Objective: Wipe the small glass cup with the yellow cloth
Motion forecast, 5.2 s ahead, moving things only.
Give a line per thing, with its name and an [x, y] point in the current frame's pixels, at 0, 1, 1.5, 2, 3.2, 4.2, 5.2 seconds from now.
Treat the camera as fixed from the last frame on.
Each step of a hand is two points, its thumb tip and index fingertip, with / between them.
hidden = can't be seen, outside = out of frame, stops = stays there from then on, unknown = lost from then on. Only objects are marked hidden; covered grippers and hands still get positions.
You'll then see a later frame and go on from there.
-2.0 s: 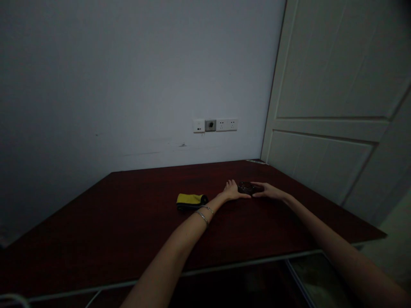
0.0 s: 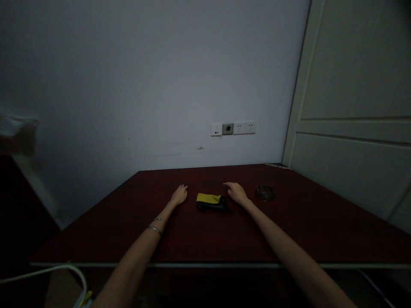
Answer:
small clear glass cup: [265, 193] [265, 193] [266, 191] [263, 189] [174, 193] [175, 194] [173, 197]
left hand: [186, 191]/[188, 188] [250, 191]/[242, 179] unknown
right hand: [230, 189]/[222, 184] [274, 194]/[277, 175] [271, 200]/[271, 181] [267, 195]/[269, 177] [174, 202]/[183, 180] [175, 204]/[183, 182] [213, 198]/[210, 196]

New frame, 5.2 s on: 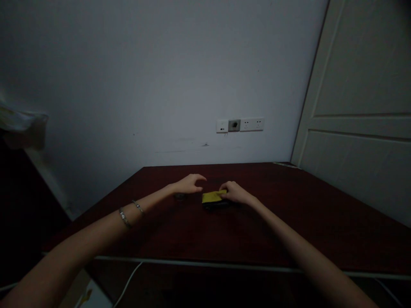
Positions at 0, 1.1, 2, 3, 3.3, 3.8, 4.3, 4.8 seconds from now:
yellow and dark gray cloth: [215, 198] [176, 209] [179, 210] [179, 210] [181, 204] [186, 196] stops
left hand: [202, 189]/[207, 181] [154, 215]/[154, 211] [163, 211]/[155, 214] [154, 215]/[157, 212] [158, 211]/[159, 209] [169, 198]/[168, 197] [172, 196]/[173, 191] [171, 183]/[176, 187]
right hand: [223, 196]/[219, 194] [195, 206]/[193, 203] [196, 207]/[192, 202] [198, 206]/[197, 200] [198, 202]/[197, 197] [202, 191]/[199, 189] [197, 188]/[194, 185] [192, 180]/[190, 182]

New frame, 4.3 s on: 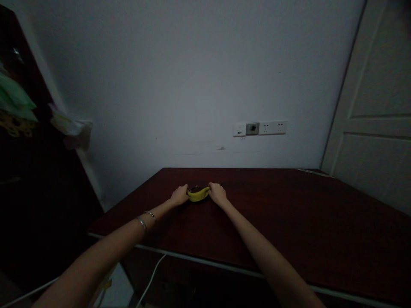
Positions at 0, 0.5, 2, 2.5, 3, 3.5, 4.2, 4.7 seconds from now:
small clear glass cup: [197, 190] [197, 190] [242, 189] [238, 192] [237, 192] [235, 193] hidden hidden
yellow and dark gray cloth: [199, 196] [197, 196] [240, 197] [237, 199] [236, 199] [233, 199] [232, 198] [235, 193]
left hand: [187, 196]/[188, 191] [186, 184]/[191, 187] [232, 177]/[237, 185] [228, 180]/[233, 187] [228, 181]/[233, 187] [209, 180]/[211, 178] [235, 204]/[230, 190] [231, 190]/[231, 187]
right hand: [211, 190]/[208, 187] [207, 182]/[204, 183] [250, 182]/[243, 183] [246, 184]/[240, 185] [245, 184]/[241, 183] [242, 200]/[239, 196] [236, 190]/[236, 191] [238, 198]/[235, 183]

